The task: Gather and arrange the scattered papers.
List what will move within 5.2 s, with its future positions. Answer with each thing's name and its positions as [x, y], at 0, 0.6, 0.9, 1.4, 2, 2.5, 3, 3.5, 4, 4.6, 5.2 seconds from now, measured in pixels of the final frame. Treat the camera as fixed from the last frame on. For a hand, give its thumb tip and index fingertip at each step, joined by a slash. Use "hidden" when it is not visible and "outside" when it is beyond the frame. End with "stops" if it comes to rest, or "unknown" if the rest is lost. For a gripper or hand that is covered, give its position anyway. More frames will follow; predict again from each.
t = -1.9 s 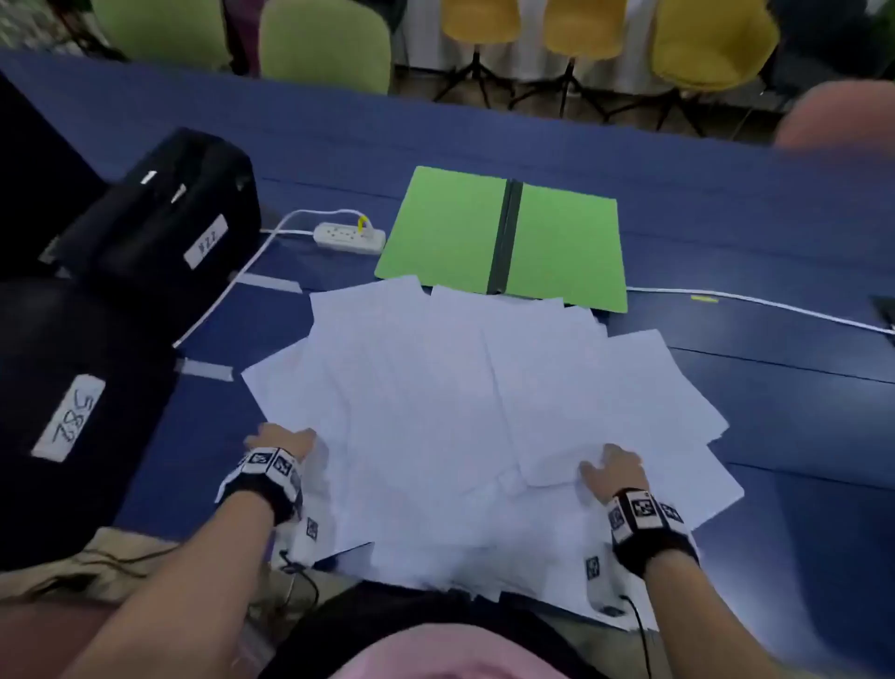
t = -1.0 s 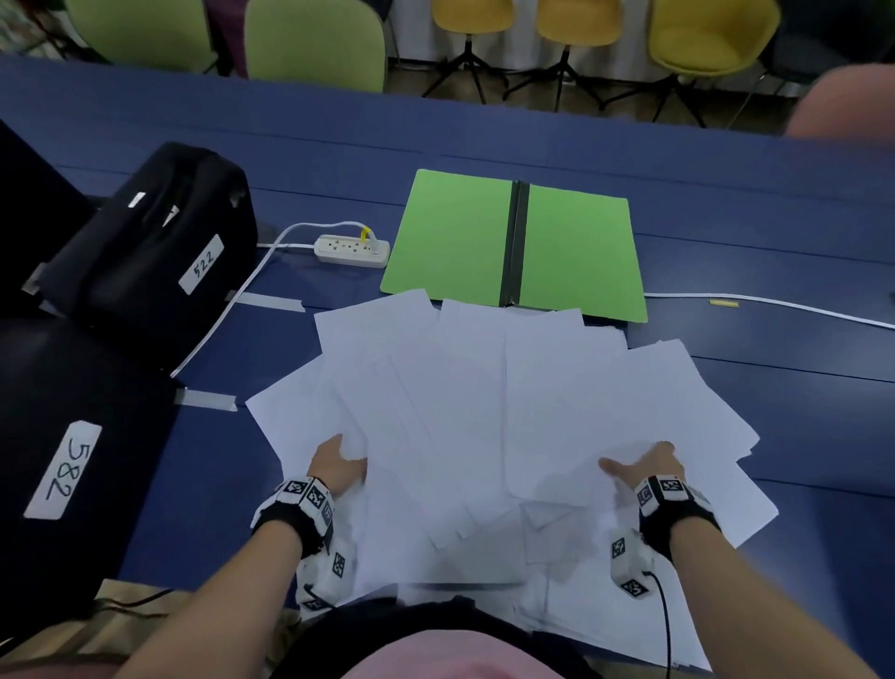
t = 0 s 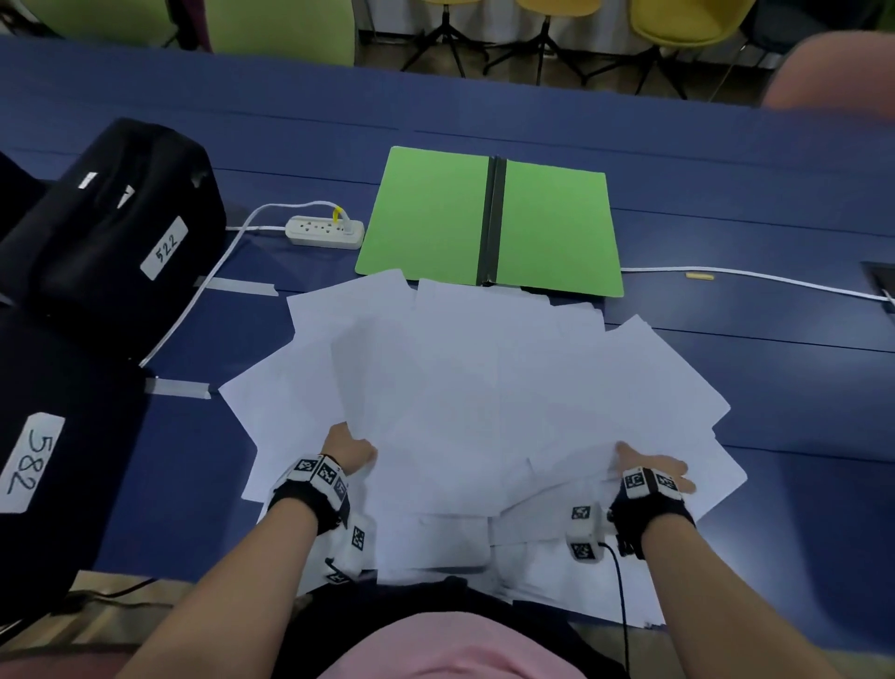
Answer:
stack of white paper sheets: [482, 420] [483, 424] [489, 425] [481, 423] [464, 427] [463, 424] [445, 422] [428, 421] [425, 412] [476, 432] [480, 431]
left hand: [366, 451]/[366, 439] [383, 437]/[340, 432] [373, 446]/[363, 438] [421, 436]/[391, 429] [293, 440]/[254, 447] [286, 432]/[286, 427] [279, 404]/[294, 411] [323, 435]/[316, 433] [344, 438]/[318, 434] [343, 441]/[325, 434] [347, 453]/[333, 445]
right hand: [619, 457]/[663, 474] [615, 472]/[633, 471] [576, 447]/[594, 440] [536, 440]/[551, 444] [550, 458]/[573, 459] [550, 461]/[573, 459] [548, 451]/[559, 442] [497, 451]/[509, 441] [478, 434]/[492, 436] [629, 481]/[676, 499] [595, 453]/[627, 463]

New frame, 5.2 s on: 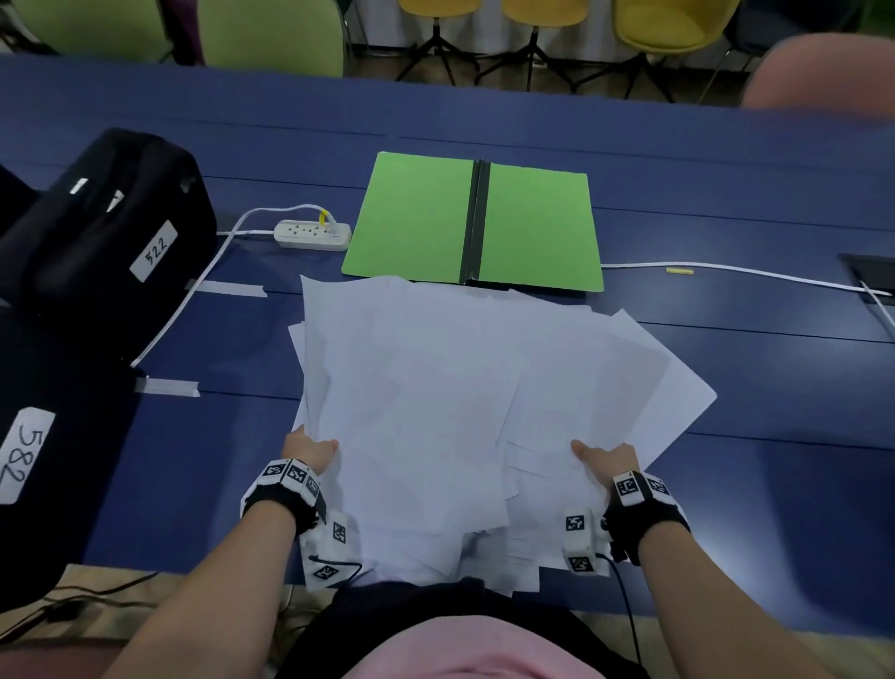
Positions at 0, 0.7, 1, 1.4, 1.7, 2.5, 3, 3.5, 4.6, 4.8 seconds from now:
stack of white paper sheets: [461, 423] [468, 417] [436, 420] [454, 391] [429, 426] [405, 422] [412, 423] [412, 421] [442, 429] [446, 428]
left hand: [331, 446]/[318, 439] [331, 445]/[310, 437] [330, 450]/[307, 441] [329, 453]/[312, 450] [341, 419]/[317, 442] [322, 443]/[285, 449] [341, 428]/[303, 447] [347, 418]/[300, 443] [328, 453]/[322, 458] [324, 454]/[319, 453]
right hand: [574, 442]/[607, 452] [695, 399]/[688, 384] [693, 370]/[707, 377] [562, 347]/[562, 338] [528, 409]/[535, 401] [477, 407]/[493, 393] [509, 420]/[504, 413] [473, 448]/[483, 452] [602, 465]/[627, 470] [602, 451]/[621, 459]

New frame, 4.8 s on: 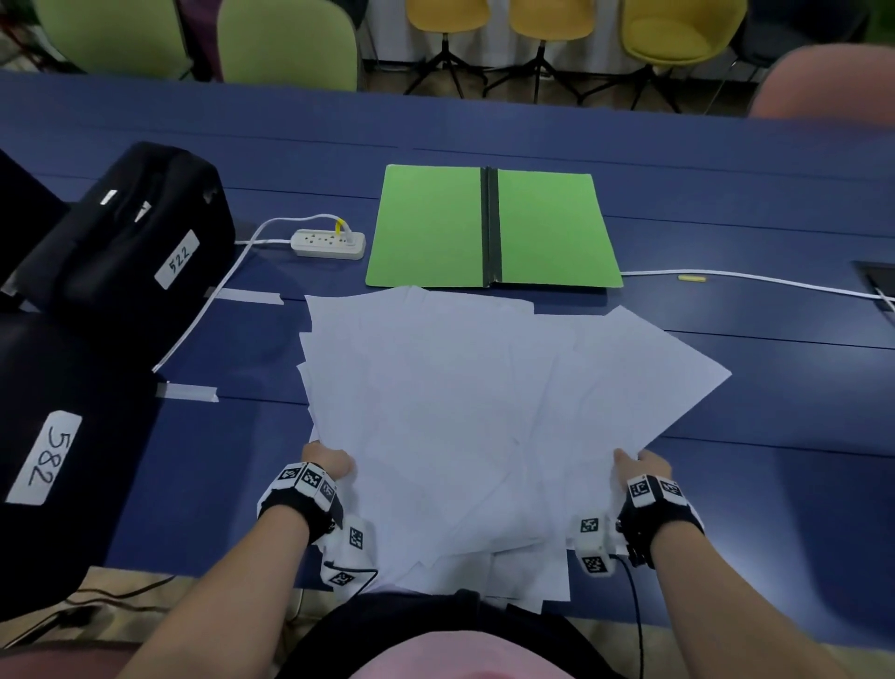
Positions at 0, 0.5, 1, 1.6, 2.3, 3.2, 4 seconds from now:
stack of white paper sheets: [461, 434] [466, 435] [458, 434] [451, 437] [445, 427] [438, 429] [430, 430]
left hand: [341, 459]/[335, 459] [354, 468]/[335, 465] [363, 455]/[325, 462] [345, 439]/[333, 462] [351, 439]/[336, 457] [384, 432]/[347, 434] [332, 436]/[314, 437]
right hand: [618, 458]/[637, 466] [602, 444]/[647, 431] [563, 436]/[578, 440] [541, 466]/[575, 469] [678, 315]/[710, 327] [498, 438]/[492, 448] [545, 437]/[530, 422]

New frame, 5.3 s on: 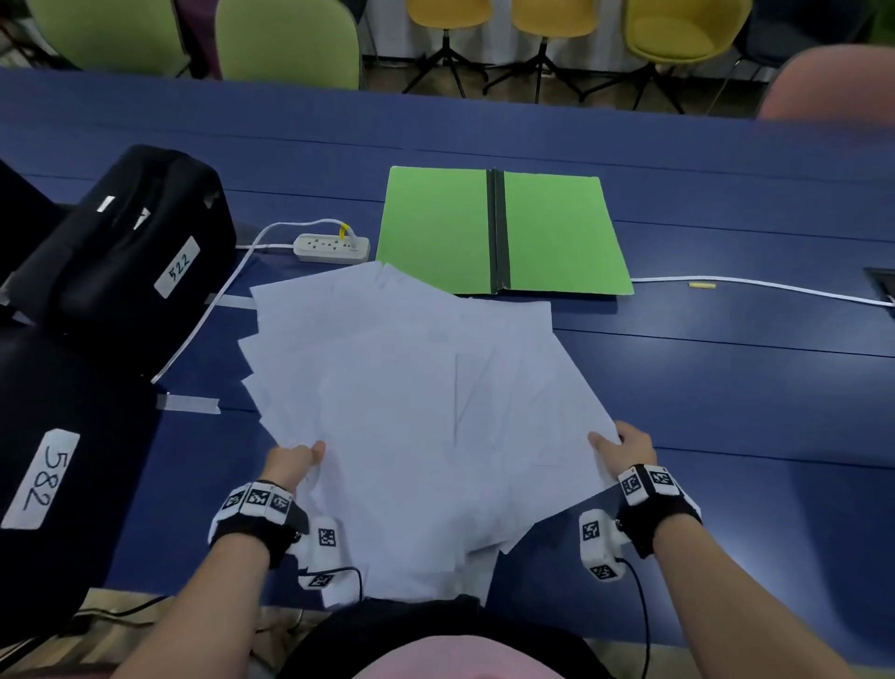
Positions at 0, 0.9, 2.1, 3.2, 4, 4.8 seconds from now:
stack of white paper sheets: [424, 427] [420, 440] [438, 435] [466, 443] stops
left hand: [319, 448]/[302, 463] [320, 464]/[295, 468] [349, 460]/[329, 459] [402, 428]/[382, 430] [383, 457]/[370, 447] [367, 456]/[362, 457]
right hand: [592, 436]/[597, 440] [535, 437]/[561, 423] [547, 343]/[554, 331] [539, 445]/[549, 432] [542, 456]/[561, 448] [541, 445]/[555, 441]

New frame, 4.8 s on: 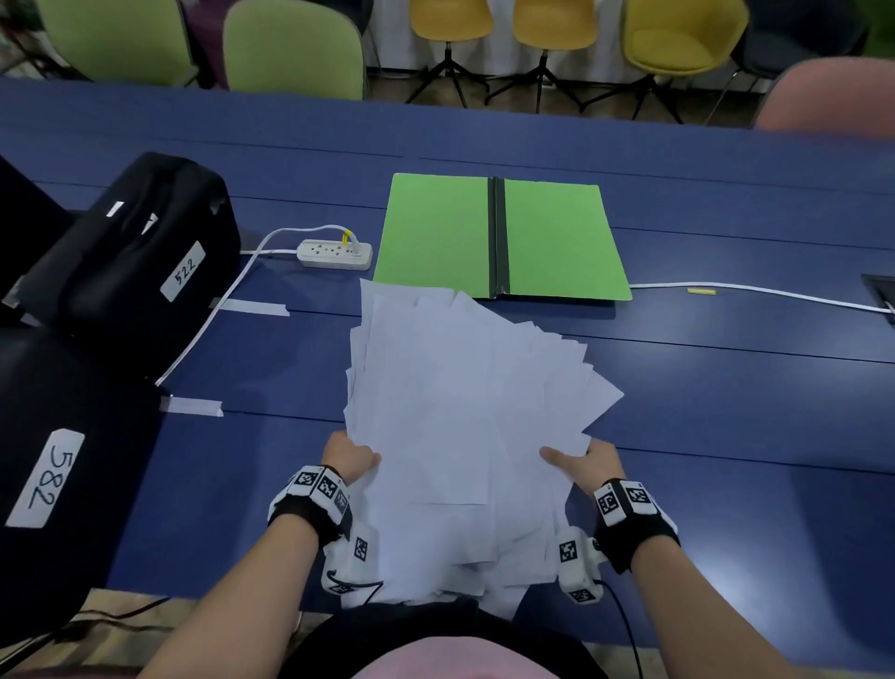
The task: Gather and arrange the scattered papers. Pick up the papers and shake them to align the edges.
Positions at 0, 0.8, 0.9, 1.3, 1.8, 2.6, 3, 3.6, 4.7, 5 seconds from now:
stack of white paper sheets: [464, 441] [464, 447] [466, 446] [459, 448] [463, 448] [471, 446] [464, 453] [458, 457] [515, 275] [496, 240]
left hand: [369, 458]/[364, 459] [363, 468]/[368, 464] [364, 466]/[371, 461] [365, 467]/[372, 456] [400, 434]/[378, 444] [396, 456]/[378, 450] [411, 463]/[368, 465] [376, 476]/[367, 491] [426, 360]/[412, 337] [425, 318]/[419, 311]
right hand: [541, 448]/[556, 444] [596, 440]/[598, 433] [586, 430]/[593, 428] [619, 314]/[611, 308] [547, 440]/[553, 430] [535, 451]/[580, 449] [509, 466]/[528, 446] [508, 478]/[525, 465] [546, 365]/[565, 339] [533, 397]/[532, 340]

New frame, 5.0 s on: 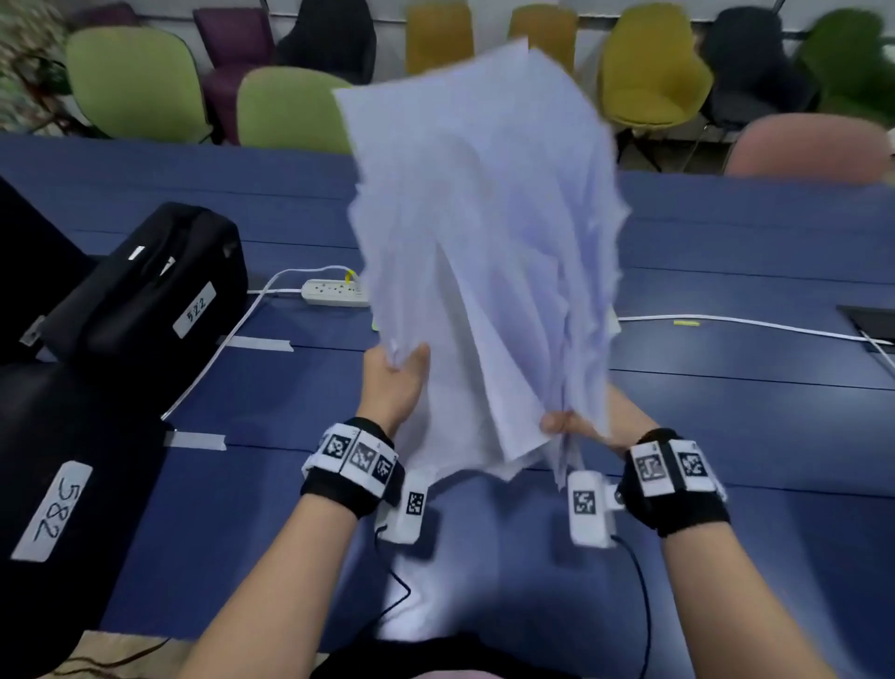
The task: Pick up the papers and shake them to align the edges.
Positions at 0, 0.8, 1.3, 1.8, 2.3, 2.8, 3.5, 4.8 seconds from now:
stack of white paper sheets: [489, 273] [491, 273] [487, 284] [516, 240] [498, 308] [501, 334] [516, 334] [535, 296]
left hand: [425, 345]/[420, 339] [428, 343]/[404, 348] [419, 345]/[403, 337] [433, 328]/[421, 319] [434, 336]/[421, 314] [434, 378]/[428, 342] [467, 385]/[453, 318] [460, 320]/[462, 292]
right hand: [527, 413]/[525, 364] [546, 353]/[558, 378] [547, 353]/[564, 361] [575, 316]/[582, 316] [557, 336]/[569, 321] [555, 363]/[566, 334] [561, 351]/[585, 323] [597, 305]/[618, 290]

